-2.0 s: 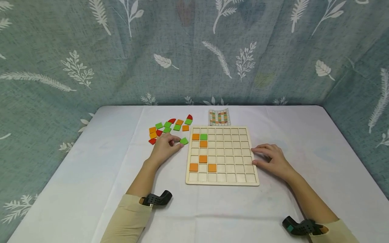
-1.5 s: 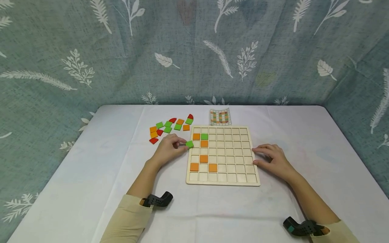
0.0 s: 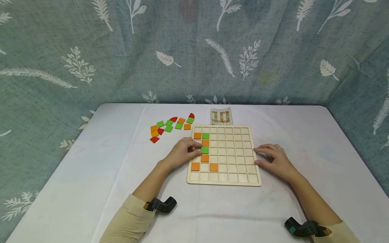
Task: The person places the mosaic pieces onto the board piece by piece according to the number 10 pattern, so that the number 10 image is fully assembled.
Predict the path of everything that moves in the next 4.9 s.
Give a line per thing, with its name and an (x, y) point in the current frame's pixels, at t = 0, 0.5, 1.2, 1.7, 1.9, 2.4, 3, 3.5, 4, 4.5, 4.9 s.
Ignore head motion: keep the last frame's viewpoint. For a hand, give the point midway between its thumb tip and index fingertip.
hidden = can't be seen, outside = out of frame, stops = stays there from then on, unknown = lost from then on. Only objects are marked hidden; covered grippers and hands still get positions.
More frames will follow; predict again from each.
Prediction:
green square tile: (168, 128) (168, 128) (168, 128) (168, 128) (168, 128) (168, 128) (172, 132) (178, 138) (186, 141) (197, 152) (202, 159)
left hand: (195, 150) (196, 150) (186, 135) (167, 126) (164, 126) (161, 127) (165, 132) (170, 138) (179, 142) (190, 153) (195, 161)

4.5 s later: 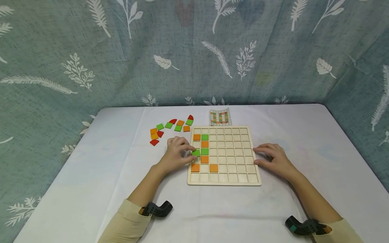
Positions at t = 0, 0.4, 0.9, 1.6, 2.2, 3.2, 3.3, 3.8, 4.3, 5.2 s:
green square tile: (196, 153) (202, 160) (204, 167) stops
red quarter-circle tile: (154, 142) (154, 142) (154, 142) (154, 142) (154, 142) (154, 142) (155, 142) (158, 142) (161, 141) (165, 148)
left hand: (189, 154) (195, 162) (197, 167) (197, 165) (180, 148) (149, 141) (148, 142) (152, 143) (154, 141) (160, 150)

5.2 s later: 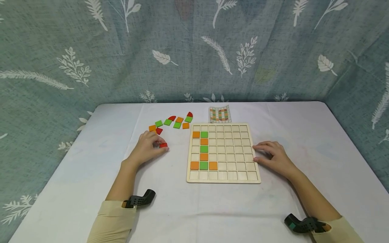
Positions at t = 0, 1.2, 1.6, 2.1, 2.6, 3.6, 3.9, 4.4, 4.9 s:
red quarter-circle tile: (163, 145) (187, 151) (199, 156) (215, 160) (221, 164) stops
left hand: (159, 147) (182, 153) (194, 158) (211, 161) (217, 166) (218, 165) (213, 156) (196, 142) (174, 135)

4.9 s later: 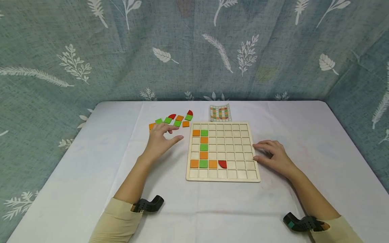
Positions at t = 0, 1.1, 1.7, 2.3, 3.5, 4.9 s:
orange square tile: (153, 132) (153, 132) (153, 132) (157, 137) (202, 146) (231, 164)
left hand: (174, 133) (148, 131) (147, 133) (152, 136) (196, 146) (225, 165)

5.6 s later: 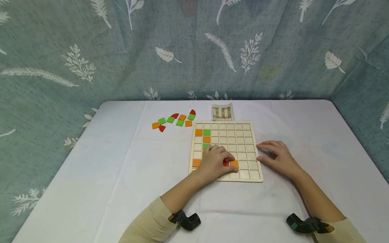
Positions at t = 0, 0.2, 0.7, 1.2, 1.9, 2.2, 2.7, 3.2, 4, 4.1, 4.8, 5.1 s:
red quarter-circle tile: (162, 128) (162, 128) (162, 128) (162, 128) (162, 128) (162, 128) (167, 133) (170, 137) (171, 135) (171, 135) (174, 137) (177, 138)
left hand: (228, 165) (227, 163) (219, 150) (186, 131) (156, 129) (157, 131) (162, 133) (165, 136) (162, 136) (164, 136) (167, 139) (170, 140)

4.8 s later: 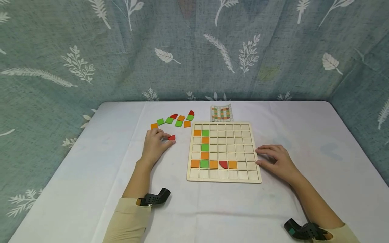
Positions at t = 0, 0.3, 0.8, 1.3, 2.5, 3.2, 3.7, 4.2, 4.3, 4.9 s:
red quarter-circle tile: (172, 138) (176, 138) (189, 139) (201, 142) (241, 162) stops
left hand: (165, 139) (169, 140) (181, 141) (193, 144) (234, 164) (234, 166) (234, 165) (225, 156) (224, 154) (204, 134)

